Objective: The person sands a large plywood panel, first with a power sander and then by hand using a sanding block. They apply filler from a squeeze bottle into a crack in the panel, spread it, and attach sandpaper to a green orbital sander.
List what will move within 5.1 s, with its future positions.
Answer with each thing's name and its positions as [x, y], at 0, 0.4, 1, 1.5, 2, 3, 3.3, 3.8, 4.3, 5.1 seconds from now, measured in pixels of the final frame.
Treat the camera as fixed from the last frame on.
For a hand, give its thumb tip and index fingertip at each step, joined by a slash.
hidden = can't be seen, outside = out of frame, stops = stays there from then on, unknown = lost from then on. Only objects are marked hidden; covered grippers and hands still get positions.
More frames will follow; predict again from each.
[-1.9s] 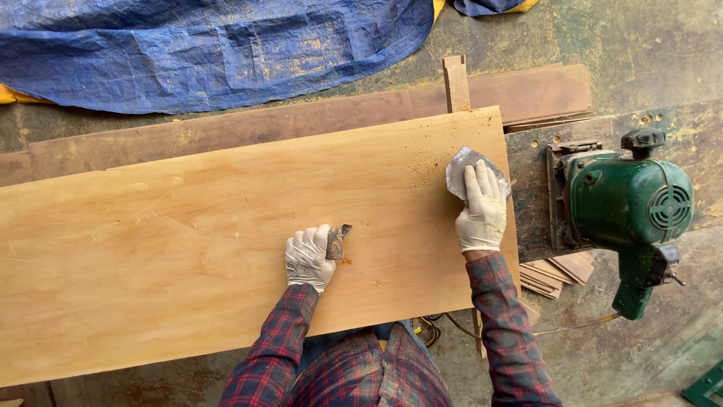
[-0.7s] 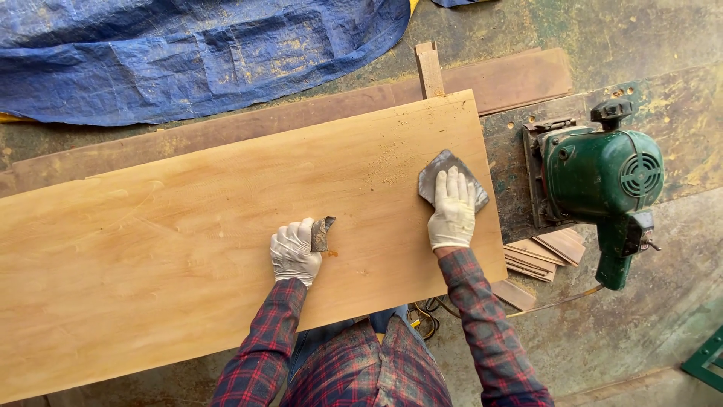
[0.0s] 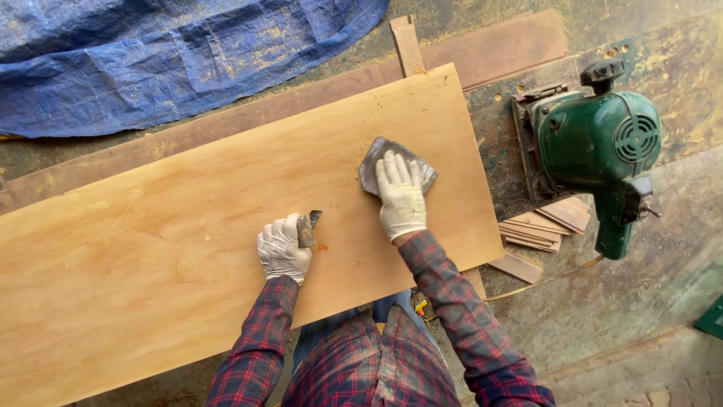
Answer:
gray folded sandpaper sheet: [395, 170] [453, 194] [451, 212] [483, 161] [480, 160] [472, 120] [468, 130] [441, 176] [469, 141] [491, 122]
right hand: [391, 190]/[383, 160] [445, 212]/[443, 181] [443, 233]/[443, 201] [476, 182]/[471, 152] [476, 181]/[468, 150] [470, 142]/[457, 115] [465, 152]/[461, 121] [433, 191]/[421, 167] [464, 158]/[454, 131] [488, 141]/[481, 113]

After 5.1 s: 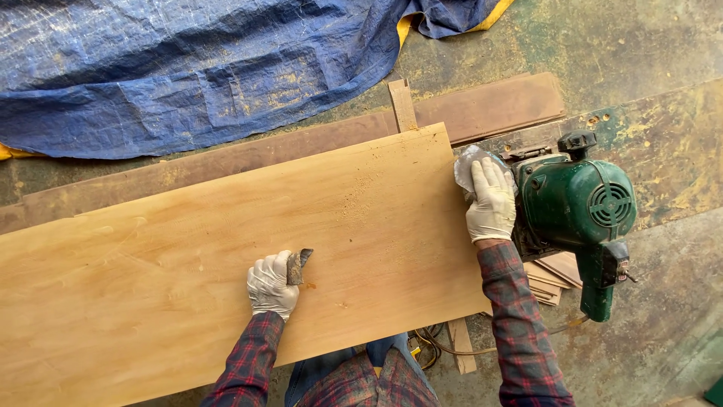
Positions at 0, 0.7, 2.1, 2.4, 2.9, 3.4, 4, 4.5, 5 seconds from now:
gray folded sandpaper sheet: [481, 172] [449, 150] [452, 253] [415, 251] [478, 294] [488, 303] [508, 311] [509, 313] [524, 317]
worn brown sandpaper with blue backing: [297, 267] [297, 267] [295, 265] [274, 257] [359, 239] [369, 269] [415, 265] [468, 270] [442, 259]
left hand: [288, 267]/[287, 250] [287, 271]/[287, 252] [289, 265]/[285, 252] [268, 262]/[262, 251] [371, 253]/[370, 222] [393, 280]/[375, 253] [426, 278]/[423, 250] [459, 286]/[481, 261] [434, 266]/[455, 240]
right hand: [479, 190]/[472, 163] [452, 162]/[442, 139] [450, 278]/[429, 253] [409, 268]/[403, 243] [466, 314]/[474, 293] [480, 319]/[487, 300] [498, 329]/[514, 311] [499, 328]/[516, 311] [511, 335]/[531, 316]

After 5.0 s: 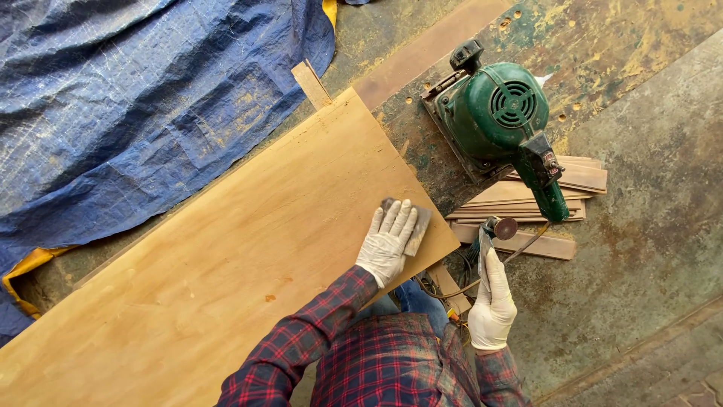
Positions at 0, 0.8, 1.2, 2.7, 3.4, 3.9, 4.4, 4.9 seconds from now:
gray folded sandpaper sheet: [485, 254] [470, 250] [486, 255] [498, 280] [432, 237] [421, 224] [421, 196] [424, 221]
worn brown sandpaper with blue backing: [404, 225] [429, 217] [351, 192] [423, 184] [348, 273] [352, 273] [350, 274] [314, 246]
left hand: [400, 235]/[410, 202] [419, 229]/[430, 198] [361, 207]/[352, 173] [420, 196]/[425, 167] [353, 295]/[350, 260] [358, 294]/[353, 258] [355, 294]/[352, 260] [333, 257]/[314, 232]
right hand: [479, 276]/[489, 251] [468, 270]/[475, 246] [484, 276]/[493, 252] [495, 299]/[506, 275] [430, 256]/[417, 228] [424, 246]/[407, 223] [426, 220]/[407, 197] [435, 243]/[425, 216]

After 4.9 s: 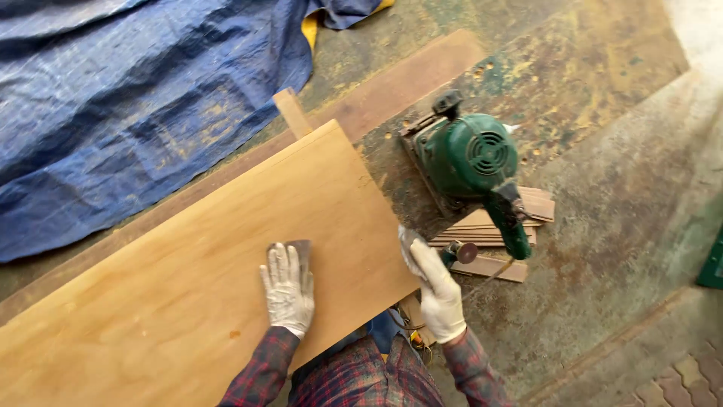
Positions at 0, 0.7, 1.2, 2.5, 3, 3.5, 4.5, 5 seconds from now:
gray folded sandpaper sheet: [411, 251] [476, 299] [511, 332] [384, 225] [394, 213] [372, 227] [404, 241] [260, 269]
worn brown sandpaper with blue backing: [291, 262] [313, 214] [408, 257] [251, 258] [250, 263] [245, 262] [402, 297] [277, 283]
left hand: [310, 275]/[293, 248] [321, 223]/[310, 194] [394, 267]/[407, 237] [263, 271]/[246, 249] [254, 282]/[250, 252] [246, 280]/[243, 253] [388, 269]/[384, 237] [268, 286]/[259, 284]
right hand: [420, 273]/[413, 247] [481, 328]/[486, 299] [506, 349]/[516, 327] [388, 254]/[377, 225] [394, 234]/[387, 205] [383, 253]/[367, 221] [416, 235]/[411, 228] [395, 161]/[372, 137]

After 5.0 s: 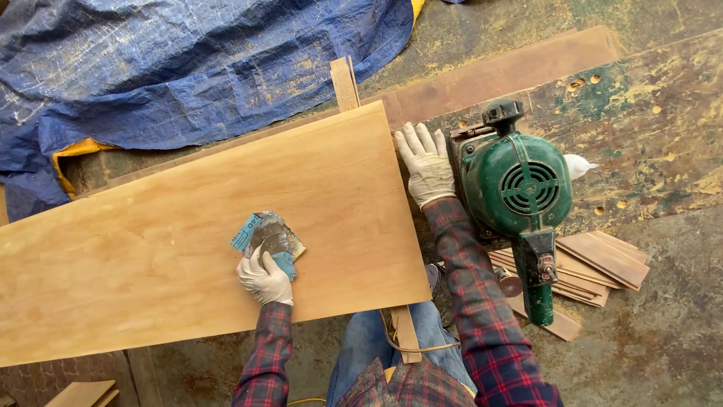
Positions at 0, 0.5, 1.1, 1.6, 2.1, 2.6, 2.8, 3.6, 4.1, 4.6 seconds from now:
large plywood panel: [215, 234] [215, 234] [215, 234] [229, 243] [219, 248] [205, 255] stops
gray folded sandpaper sheet: [264, 235] [261, 233] [270, 176] [266, 116] [229, 119] [362, 252] [332, 253] [232, 280] [351, 207] [213, 227]
worn brown sandpaper with blue backing: [277, 252] [271, 248] [274, 193] [263, 137] [237, 142] [352, 277] [326, 277] [251, 297] [234, 268] [218, 240]
small white squeeze bottle: [576, 166] [576, 166] [576, 166] [576, 166] [576, 166] [576, 166] [576, 166] [712, 198] [493, 355] [376, 251]
left hand: [267, 252]/[260, 248] [262, 249]/[255, 243] [266, 194]/[262, 186] [257, 124]/[258, 119] [226, 134]/[226, 131] [344, 265]/[349, 258] [319, 264]/[316, 259] [241, 298]/[232, 293] [360, 224]/[358, 226] [206, 240]/[195, 233]
right hand: [421, 163]/[400, 131] [399, 159]/[381, 140] [414, 263]/[417, 255] [413, 270]/[424, 260] [410, 274]/[417, 265] [459, 315]/[450, 301] [629, 257]/[638, 250] [691, 173]/outside [506, 339]/[517, 316] [388, 249]/[402, 231]

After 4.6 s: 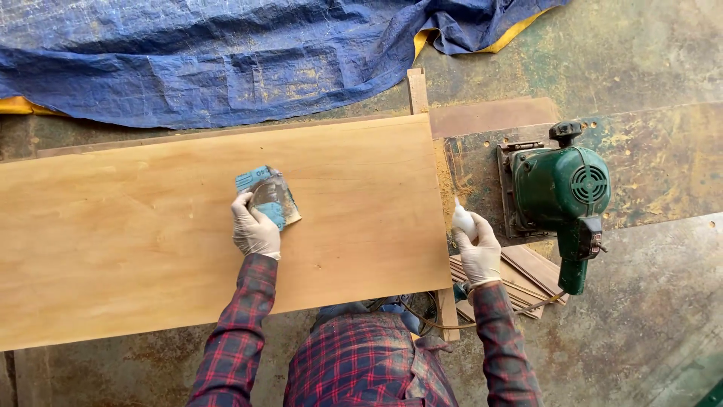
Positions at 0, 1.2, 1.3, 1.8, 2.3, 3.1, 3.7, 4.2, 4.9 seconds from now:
gray folded sandpaper sheet: [267, 192] [262, 195] [262, 195] [262, 194] [262, 195] [262, 205] [336, 261] [332, 257] [332, 257]
worn brown sandpaper with blue backing: [269, 207] [259, 205] [260, 205] [260, 205] [260, 204] [257, 217] [323, 269] stops
small white squeeze bottle: [463, 223] [415, 165] [415, 165] [418, 163] [430, 162] [440, 197] [393, 270] [378, 275] [371, 299]
left hand: [253, 207]/[247, 195] [254, 209]/[245, 191] [254, 209]/[245, 191] [255, 209]/[246, 191] [253, 209]/[245, 192] [248, 216]/[235, 196] [319, 261]/[309, 233] [385, 276]/[392, 260] [399, 289]/[400, 280]
right hand: [456, 227]/[467, 213] [424, 173]/[422, 161] [424, 172]/[423, 161] [432, 168]/[427, 163] [443, 167]/[440, 162] [435, 208]/[445, 191] [397, 277]/[393, 257] [381, 293]/[371, 276] [412, 292]/[413, 284]

